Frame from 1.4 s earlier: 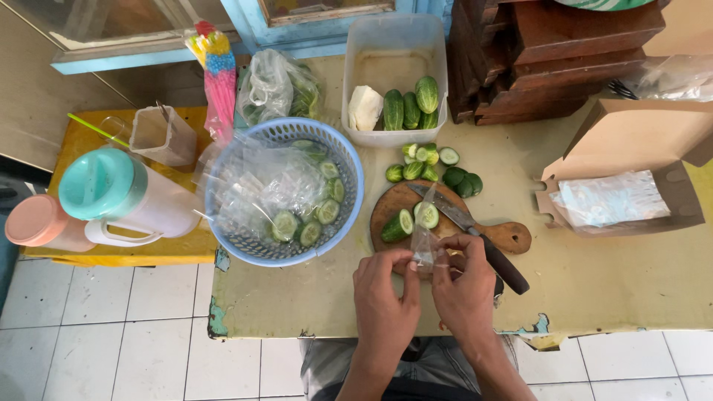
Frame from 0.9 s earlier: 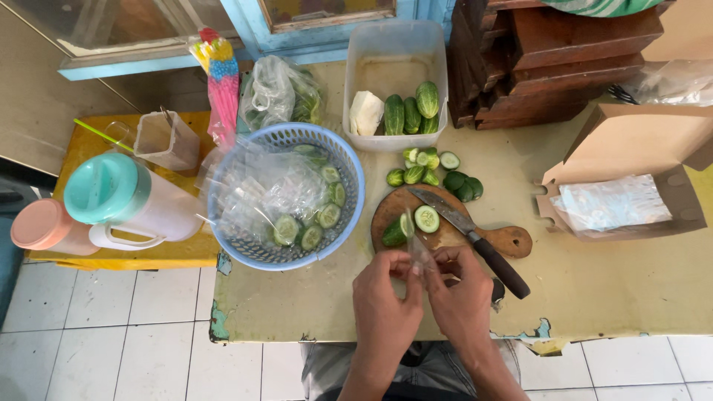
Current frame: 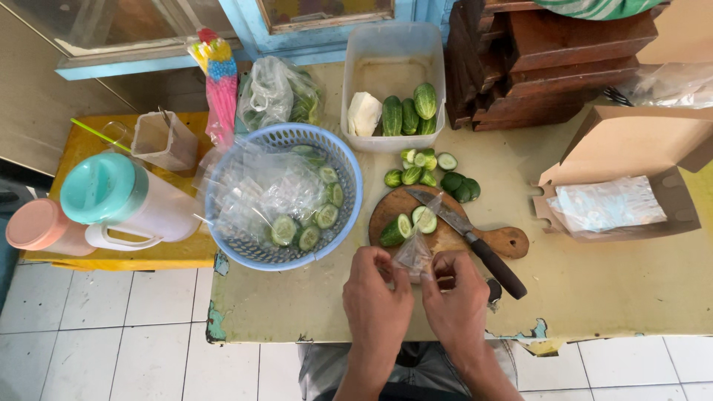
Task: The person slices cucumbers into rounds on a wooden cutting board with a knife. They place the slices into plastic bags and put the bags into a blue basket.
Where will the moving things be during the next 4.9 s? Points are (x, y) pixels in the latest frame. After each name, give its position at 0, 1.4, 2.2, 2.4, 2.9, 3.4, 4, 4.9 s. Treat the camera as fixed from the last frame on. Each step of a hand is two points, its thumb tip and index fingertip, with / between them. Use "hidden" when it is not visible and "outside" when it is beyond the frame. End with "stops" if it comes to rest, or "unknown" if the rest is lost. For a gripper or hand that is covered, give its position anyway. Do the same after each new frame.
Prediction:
small clear plastic bag: (416, 245) (418, 245) (427, 257) (425, 258) (434, 254) (432, 276) (422, 244) (434, 249)
left hand: (401, 267)/(387, 260) (403, 261)/(395, 259) (419, 263)/(403, 263) (417, 264)/(401, 249) (430, 274)/(409, 254) (425, 226)/(444, 242) (391, 195)/(409, 201) (415, 198)/(423, 210)
right hand: (425, 267)/(438, 264) (426, 264)/(440, 262) (431, 260)/(444, 252) (430, 261)/(444, 249) (440, 249)/(458, 243) (441, 276)/(440, 262) (450, 267)/(463, 256) (448, 286)/(445, 240)

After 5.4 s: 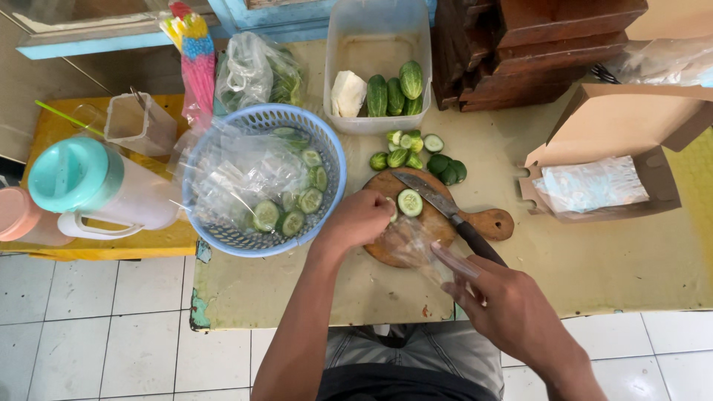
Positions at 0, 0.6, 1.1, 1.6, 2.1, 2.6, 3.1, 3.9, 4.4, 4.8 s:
small clear plastic bag: (423, 247) (426, 270) (378, 263) (381, 259) (391, 247) (408, 247) (406, 247) (409, 238) (409, 244) (413, 231)
cucumber slice: (410, 203) (410, 203) (410, 203) (410, 203) (421, 199) (419, 221) (407, 230) (394, 237) (400, 252) (405, 239)
left hand: (401, 206)/(393, 214) (433, 296)/(423, 247) (396, 286)/(379, 245) (400, 285)/(384, 241) (409, 272)/(400, 245) (423, 275)/(414, 243) (418, 274)/(415, 255) (408, 240)/(407, 230) (405, 242)/(407, 230) (402, 251)/(401, 241)
right hand: (449, 291)/(430, 238) (474, 273)/(454, 248) (410, 211)/(427, 206) (410, 212)/(430, 194) (429, 209)/(441, 193) (435, 229)/(438, 205) (425, 239)/(426, 222) (406, 243)/(411, 223) (407, 236)/(403, 226) (425, 209)/(420, 208)

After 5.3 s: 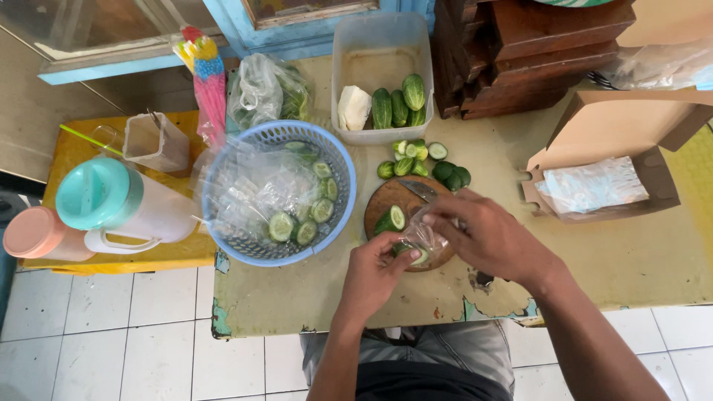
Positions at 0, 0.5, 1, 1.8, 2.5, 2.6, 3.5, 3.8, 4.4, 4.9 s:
small clear plastic bag: (421, 239) (414, 224) (419, 215) (396, 235) (310, 207) (295, 209) (303, 212) stops
cucumber slice: (413, 254) (407, 253) (416, 247) (398, 266) (317, 221) (303, 232) (309, 233) stops
black-handled knife: (442, 207) (442, 207) (442, 207) (442, 207) (442, 207) (442, 207) (443, 220) (443, 219) (443, 232) (446, 240)
partly cut cucumber: (390, 221) (390, 221) (390, 221) (390, 221) (390, 221) (390, 221) (388, 222) (390, 224) (378, 239) (394, 218)
left hand: (419, 253)/(414, 244) (406, 252)/(405, 241) (411, 257)/(406, 248) (393, 237)/(394, 229) (300, 204)/(301, 201) (293, 198)/(294, 197) (400, 254)/(391, 230) (395, 241)/(381, 214) (386, 254)/(368, 230) (402, 234)/(385, 208)
right hand: (430, 223)/(428, 217) (437, 229)/(448, 200) (430, 238)/(424, 232) (407, 264)/(405, 250) (392, 263)/(389, 243) (398, 260)/(396, 244) (455, 241)/(456, 216) (461, 242)/(457, 222) (462, 250)/(464, 242) (465, 257)/(466, 245)

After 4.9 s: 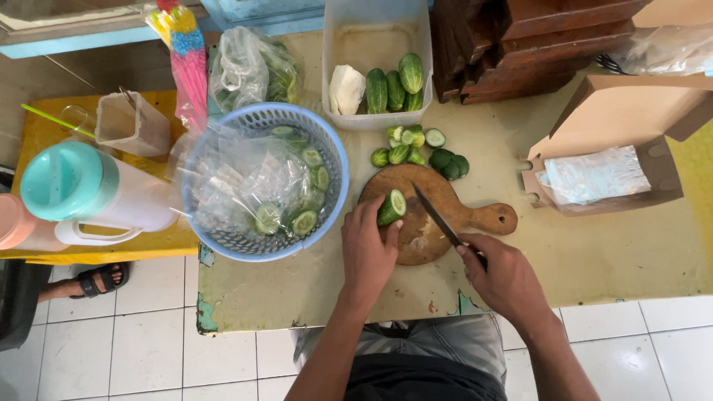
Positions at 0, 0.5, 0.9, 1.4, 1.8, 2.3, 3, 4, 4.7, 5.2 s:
black-handled knife: (453, 238) (477, 229) (442, 242) (459, 235) (475, 231) (451, 229) (433, 239) (420, 243) stops
left hand: (398, 224)/(381, 197) (400, 226)/(393, 201) (402, 218)/(396, 196) (403, 220)/(395, 200) stops
right hand: (462, 247)/(464, 235) (480, 241)/(482, 232) (449, 260)/(454, 240) (459, 253)/(463, 225) (475, 251)/(478, 222) (453, 252)/(456, 218) (437, 267)/(439, 227) (427, 283)/(428, 240) stops

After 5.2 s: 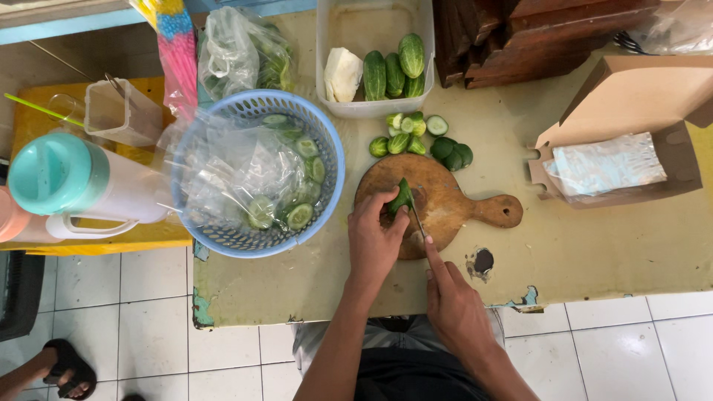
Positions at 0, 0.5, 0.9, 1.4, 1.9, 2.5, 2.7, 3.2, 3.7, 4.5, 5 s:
black-handled knife: (424, 236) (423, 235) (422, 233) (419, 228) (419, 226) (422, 224) (421, 223) (418, 218) (417, 215) (423, 227) (455, 241)
cucumber slice: hidden hidden hidden hidden hidden hidden hidden hidden (416, 192) (432, 212) (431, 214)
right hand: (429, 277)/(431, 235) (428, 279)/(430, 235) (428, 279)/(430, 235) (426, 274)/(427, 229) (425, 270)/(427, 224) (427, 268)/(428, 223) (425, 269)/(427, 222) (424, 260)/(424, 215) (423, 256)/(421, 211) (432, 255)/(428, 217) (468, 267)/(459, 230)

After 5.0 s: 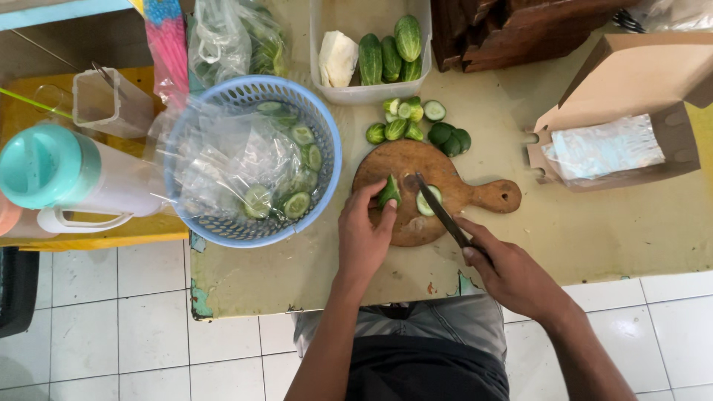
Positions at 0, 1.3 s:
black-handled knife: (452, 227) (424, 225)
cucumber slice: (428, 200) (431, 175)
right hand: (466, 253)/(456, 216) (432, 268)/(432, 224)

